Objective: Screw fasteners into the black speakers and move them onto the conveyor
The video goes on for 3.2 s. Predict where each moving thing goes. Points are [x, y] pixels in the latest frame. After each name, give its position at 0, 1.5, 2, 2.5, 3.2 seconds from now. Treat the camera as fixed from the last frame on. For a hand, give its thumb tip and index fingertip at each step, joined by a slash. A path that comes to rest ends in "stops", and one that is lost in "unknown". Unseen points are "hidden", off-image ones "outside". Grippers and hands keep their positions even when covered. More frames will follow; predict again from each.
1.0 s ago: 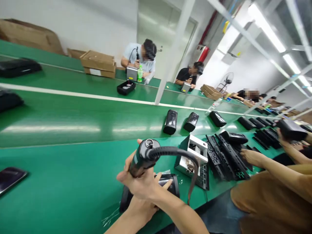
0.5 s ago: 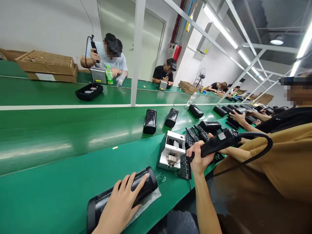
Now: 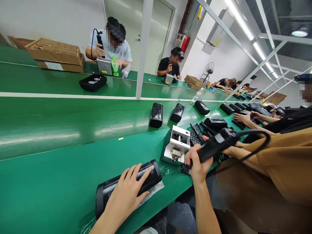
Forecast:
black electric screwdriver: [213, 148] hidden [187, 185] [224, 143] [209, 188]
left hand: [142, 186]/[151, 167] [141, 191]/[152, 169] [148, 191]/[153, 169] [143, 184]/[150, 168] [149, 188]/[150, 168]

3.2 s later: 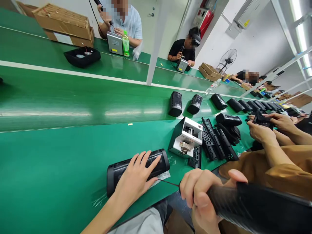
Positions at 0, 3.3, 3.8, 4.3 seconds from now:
black speaker: [138, 172] [138, 172] [144, 169] [138, 172]
left hand: [156, 175]/[159, 157] [125, 186]/[118, 165] [132, 193]/[121, 169] [124, 186]/[117, 166]

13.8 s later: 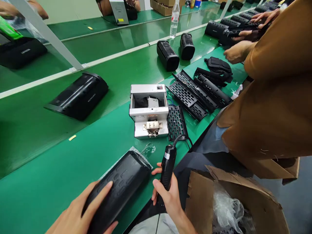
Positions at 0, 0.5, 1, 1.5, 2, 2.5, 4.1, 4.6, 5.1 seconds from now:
black electric screwdriver: [167, 170] [171, 175] [171, 170] hidden [156, 44] hidden hidden [141, 49] hidden
black speaker: hidden [120, 210] [112, 209] [105, 194] [107, 196] [106, 195] [105, 197] [102, 198] [97, 201]
right hand: [155, 179]/[158, 167] [149, 191]/[155, 171] [152, 175]/[162, 160] unknown

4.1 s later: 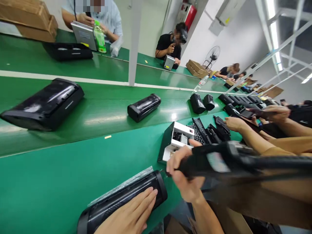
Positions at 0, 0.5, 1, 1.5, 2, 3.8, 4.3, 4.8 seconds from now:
black electric screwdriver: [210, 162] [231, 142] [267, 172] [213, 142] [238, 141] hidden hidden [274, 165]
left hand: [135, 212]/[156, 197] [137, 210]/[158, 198] [153, 217]/[160, 199] [157, 219]/[160, 198] [155, 218]/[159, 198] [157, 222]/[161, 198] unknown
right hand: [197, 176]/[212, 146] [204, 140]/[213, 135] [218, 159]/[235, 148] [174, 149]/[187, 132] [225, 132]/[225, 141] unknown

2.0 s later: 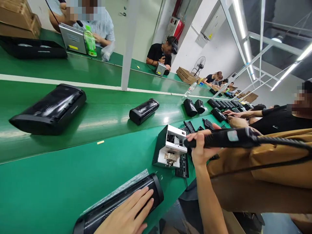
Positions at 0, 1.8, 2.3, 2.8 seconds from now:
black electric screwdriver: [220, 139] hidden hidden [245, 155]
black speaker: [119, 208] [123, 214] [123, 212] [123, 210]

